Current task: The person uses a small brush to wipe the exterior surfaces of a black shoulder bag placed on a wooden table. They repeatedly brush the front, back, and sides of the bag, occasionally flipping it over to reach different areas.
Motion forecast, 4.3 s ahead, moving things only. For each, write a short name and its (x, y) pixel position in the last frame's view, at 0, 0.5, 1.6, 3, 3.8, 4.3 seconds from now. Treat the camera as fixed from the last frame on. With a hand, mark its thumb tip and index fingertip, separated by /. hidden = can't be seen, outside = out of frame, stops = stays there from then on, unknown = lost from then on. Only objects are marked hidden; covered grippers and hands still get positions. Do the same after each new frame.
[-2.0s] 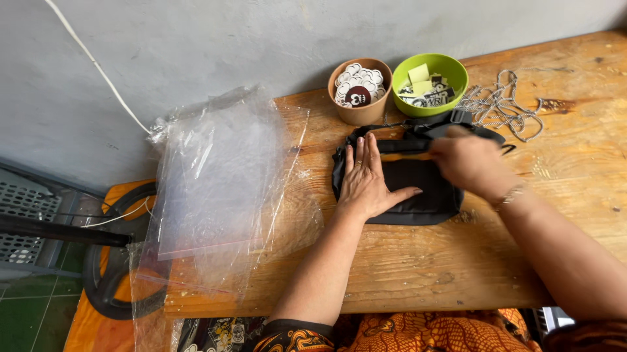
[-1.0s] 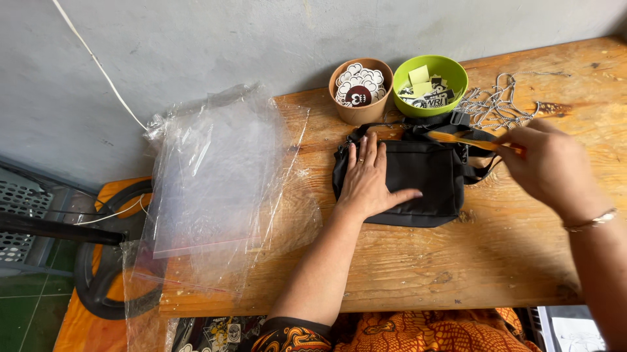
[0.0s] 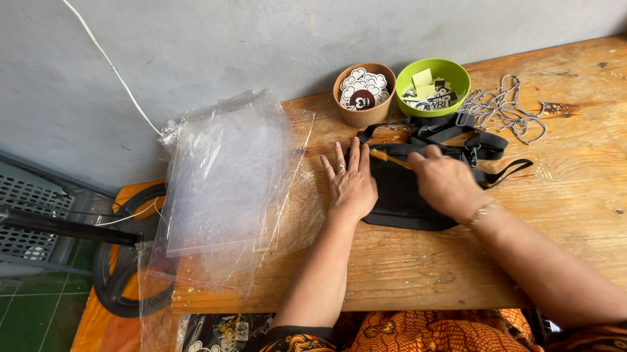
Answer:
small orange brush: (404, 164) (420, 166) (449, 145) (415, 168) (485, 148) (409, 155)
left hand: (367, 176)/(364, 145) (370, 179)/(363, 147) (370, 175)/(365, 146) (370, 177)/(363, 146) (371, 172)/(363, 145) (399, 182)/(376, 152)
right hand: (423, 172)/(418, 168) (443, 172)/(436, 168) (471, 148)/(466, 144) (428, 172)/(423, 167) (512, 153)/(502, 152) (428, 167)/(414, 155)

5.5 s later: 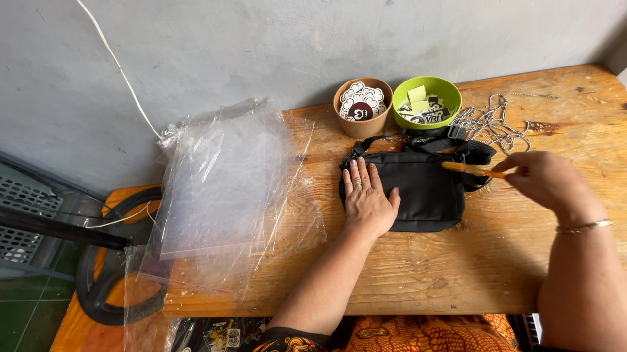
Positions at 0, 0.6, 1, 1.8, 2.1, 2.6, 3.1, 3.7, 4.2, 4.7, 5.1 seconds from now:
black shoulder bag: (405, 190) (405, 190) (405, 190) (405, 190) (407, 191) (422, 173) (420, 204) (407, 205) (405, 198) stops
small orange brush: (486, 173) (474, 172) (409, 176) (483, 165) (448, 167) (461, 151) (464, 120) (440, 174) (420, 167) (493, 179) (444, 174)
left hand: (396, 190)/(370, 165) (396, 189)/(367, 165) (397, 194)/(368, 166) (396, 190)/(368, 167) (405, 187)/(375, 180) (465, 187)/(416, 145) (360, 182)/(360, 172) (407, 194)/(400, 178) (426, 208)/(393, 167) (424, 200)/(380, 166) (418, 195)/(378, 167)
right hand: (517, 178)/(497, 174) (506, 175)/(484, 171) (433, 178)/(419, 172) (467, 178)/(521, 190) (445, 189)/(472, 190) (447, 171)/(443, 184) (465, 138)/(485, 156) (456, 206)/(467, 191) (433, 174)/(430, 166) (516, 179)/(508, 180) (454, 173)/(451, 171)

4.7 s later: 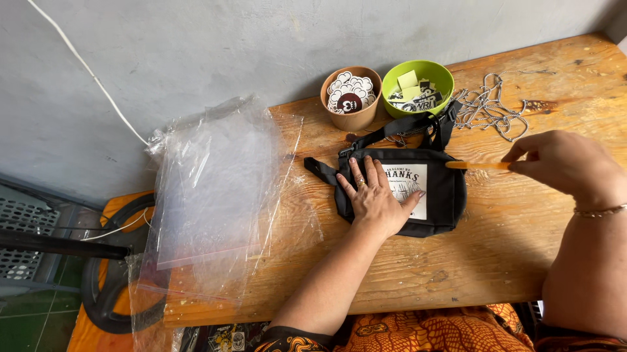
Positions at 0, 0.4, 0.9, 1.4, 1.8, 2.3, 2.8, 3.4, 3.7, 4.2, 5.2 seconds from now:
black shoulder bag: (404, 192) (403, 189) (400, 188) stops
small orange brush: (490, 166) (440, 163) (467, 200) (468, 143) (452, 185) (451, 155) (406, 204) (433, 202) (445, 173) (366, 188) (407, 133)
left hand: (420, 191)/(373, 159) (413, 187)/(371, 160) (421, 192)/(413, 165) (405, 193)/(404, 164) (406, 189)/(403, 162) (406, 184)/(404, 160) (387, 162)/(396, 149) (396, 174)/(396, 154) (412, 200)/(410, 186) (420, 200)/(411, 188) (428, 211)/(395, 177)
right hand: (515, 165)/(506, 165) (450, 162)/(446, 159) (489, 188)/(480, 188) (484, 143)/(481, 140) (469, 178)/(464, 179) (464, 155)/(463, 153) (411, 203)/(412, 206) (452, 192)/(447, 191) (460, 171)/(458, 169) (384, 186)/(373, 185) (430, 136)/(417, 130)

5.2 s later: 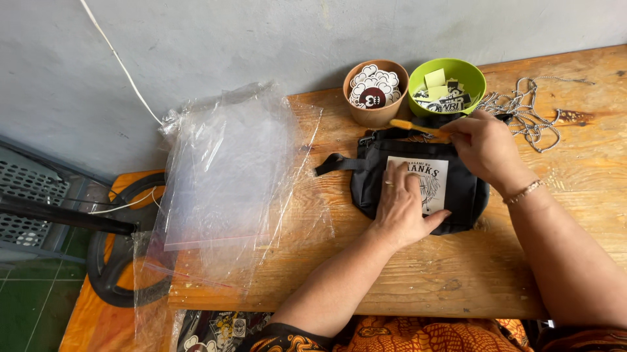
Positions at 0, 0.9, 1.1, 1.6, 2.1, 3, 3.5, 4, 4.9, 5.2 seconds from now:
small orange brush: (431, 132) (435, 153) (444, 160) (429, 159) (453, 164) (489, 186) (506, 149) (492, 161) (383, 172) (390, 181)
left hand: (448, 215)/(415, 177) (460, 220)/(405, 165) (453, 226)/(396, 163) (443, 191)/(398, 162) (446, 181)/(410, 149) (422, 168)/(413, 150) (424, 167)/(411, 149) (426, 167)/(410, 147) (439, 200)/(431, 181) (440, 200)/(428, 191)
right hand: (456, 136)/(442, 129) (444, 157)/(437, 152) (474, 163)/(454, 159) (443, 163)/(440, 161) (471, 164)/(462, 162) (518, 179)/(509, 181) (524, 148)/(518, 147) (529, 155)/(505, 158) (408, 166)/(397, 167) (415, 177)/(397, 178)

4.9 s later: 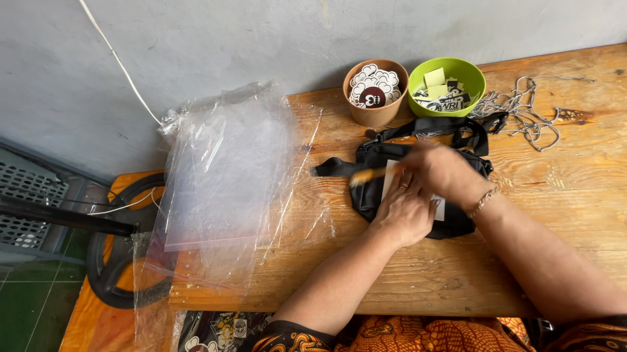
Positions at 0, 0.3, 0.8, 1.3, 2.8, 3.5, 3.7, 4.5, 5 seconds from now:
small orange brush: (384, 172) (391, 181) (411, 148) (408, 148) (507, 146) (487, 174) (501, 170) (493, 174) (492, 166)
left hand: (440, 200)/(432, 181) (441, 201)/(429, 192) (442, 198)/(432, 170) (442, 198)/(432, 173) (420, 167)/(407, 147) (417, 168)/(399, 141) (419, 165)/(400, 141) (417, 171)/(398, 144) (416, 173)/(400, 146)
right hand: (410, 167)/(398, 168) (416, 177)/(399, 178) (433, 143)/(423, 146) (429, 144)/(422, 147) (538, 148)/(525, 143) (519, 168)/(506, 171) (524, 166)/(516, 163) (519, 173)/(513, 172) (524, 163)/(510, 163)

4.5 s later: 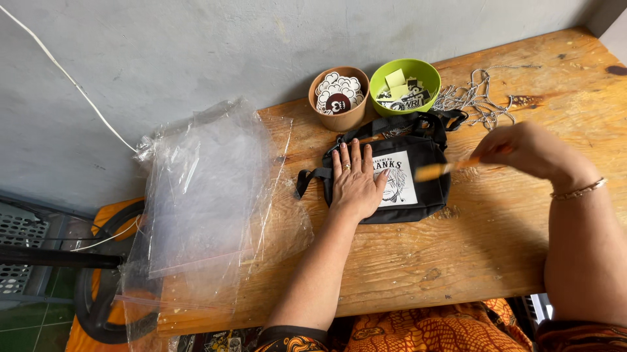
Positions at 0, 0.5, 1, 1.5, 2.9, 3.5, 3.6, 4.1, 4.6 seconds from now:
small orange brush: (458, 164) (458, 156) (388, 178) (405, 182) (456, 187) (461, 173) (453, 187) (388, 202) (475, 159)
left hand: (387, 169)/(367, 145) (386, 171)/(369, 147) (372, 162)/(359, 140) (372, 161)/(360, 141) (388, 167)/(369, 148) (388, 172)/(370, 148) (388, 170)/(370, 148) (351, 154)/(365, 145) (392, 173)/(375, 154)
right hand: (482, 160)/(476, 160) (486, 150)/(473, 152) (395, 188)/(392, 186) (411, 182)/(410, 181) (476, 184)/(472, 183) (486, 170)/(481, 168) (478, 182)/(474, 184) (395, 200)/(394, 201) (503, 160)/(500, 153)

